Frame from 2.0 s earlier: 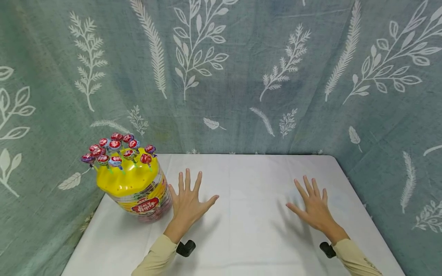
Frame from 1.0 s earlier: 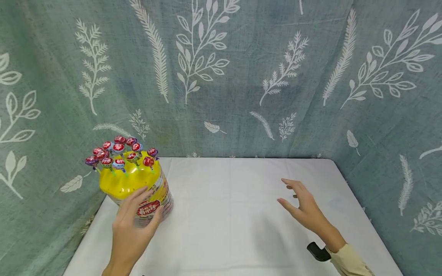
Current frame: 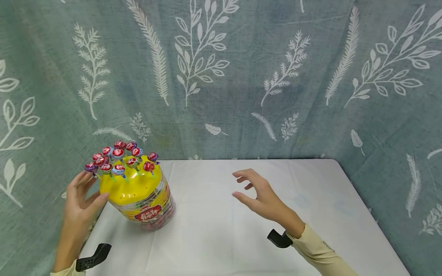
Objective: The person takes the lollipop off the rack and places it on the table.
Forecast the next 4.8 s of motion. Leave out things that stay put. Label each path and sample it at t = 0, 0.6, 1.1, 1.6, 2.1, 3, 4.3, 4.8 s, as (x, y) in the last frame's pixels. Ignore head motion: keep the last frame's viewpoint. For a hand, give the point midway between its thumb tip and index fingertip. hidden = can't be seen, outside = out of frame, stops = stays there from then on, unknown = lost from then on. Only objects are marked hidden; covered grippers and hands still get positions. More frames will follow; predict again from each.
red lollipop: (149, 167) (149, 167) (149, 167) (149, 167) (147, 167) (163, 156) (199, 167) (206, 173)
left hand: (90, 182) (106, 175) stops
right hand: (225, 185) (185, 179) (157, 172) (144, 172) (142, 167) (157, 158) (190, 168) (199, 173)

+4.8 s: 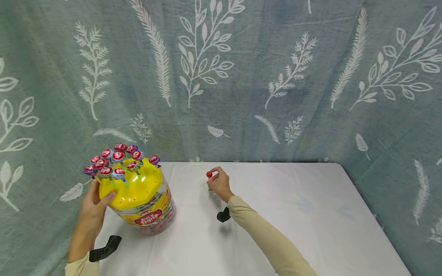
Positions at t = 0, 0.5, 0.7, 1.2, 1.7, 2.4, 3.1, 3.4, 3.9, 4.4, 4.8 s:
red lollipop: (209, 176) (215, 182) (214, 182) (215, 187) stops
right hand: (201, 176) (208, 183) (207, 183) (206, 174) (204, 162) (191, 155) (166, 158) (155, 160) (143, 166) (146, 164) (147, 162)

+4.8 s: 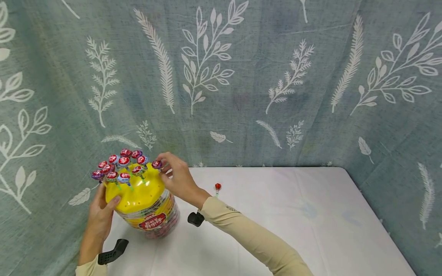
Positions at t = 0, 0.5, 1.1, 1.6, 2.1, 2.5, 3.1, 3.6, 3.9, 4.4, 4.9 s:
purple lollipop: (157, 165) (157, 159) (174, 156) (188, 157) (202, 162) (215, 168) (226, 176) (229, 183) (231, 184) (231, 187) (232, 189)
right hand: (151, 166) (151, 160) (167, 157) (181, 159) (195, 164) (207, 170) (218, 177) (221, 183) (222, 186) (225, 187) (226, 178)

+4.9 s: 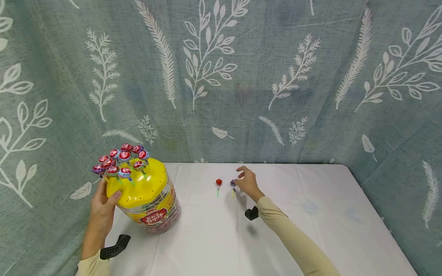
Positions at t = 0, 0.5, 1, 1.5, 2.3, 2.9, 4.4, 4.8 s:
blue lollipop: (143, 155) (143, 155) (143, 155) (143, 155) (143, 155) (142, 155) (176, 150) (190, 153)
right hand: (227, 175) (221, 163) (206, 156) (181, 152) (143, 160) (139, 158) (170, 152) (183, 155)

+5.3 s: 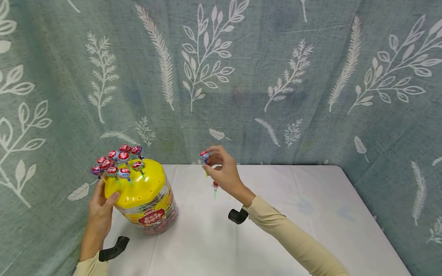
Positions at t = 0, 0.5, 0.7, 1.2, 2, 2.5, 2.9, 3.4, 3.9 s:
blue lollipop: (204, 157) (221, 156) (228, 157) (239, 165) (240, 178) (241, 185) stops
right hand: (197, 158) (213, 159) (219, 160) (229, 168) (231, 180) (233, 185) (233, 183) (228, 174) (214, 167)

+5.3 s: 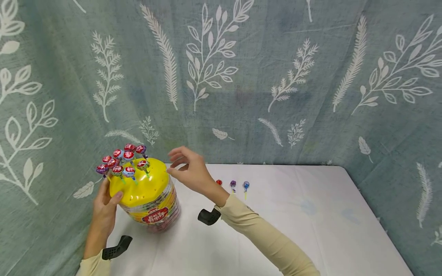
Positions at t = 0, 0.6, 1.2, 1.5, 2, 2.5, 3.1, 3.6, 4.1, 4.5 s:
green and red lollipop: (142, 165) (142, 165) (142, 163) (145, 157) (160, 154) (173, 154) (191, 153) (206, 155) (226, 159) (242, 164)
right hand: (161, 162) (137, 167) (137, 164) (141, 158) (155, 155) (167, 155) (185, 154) (199, 157) (218, 161) (233, 165)

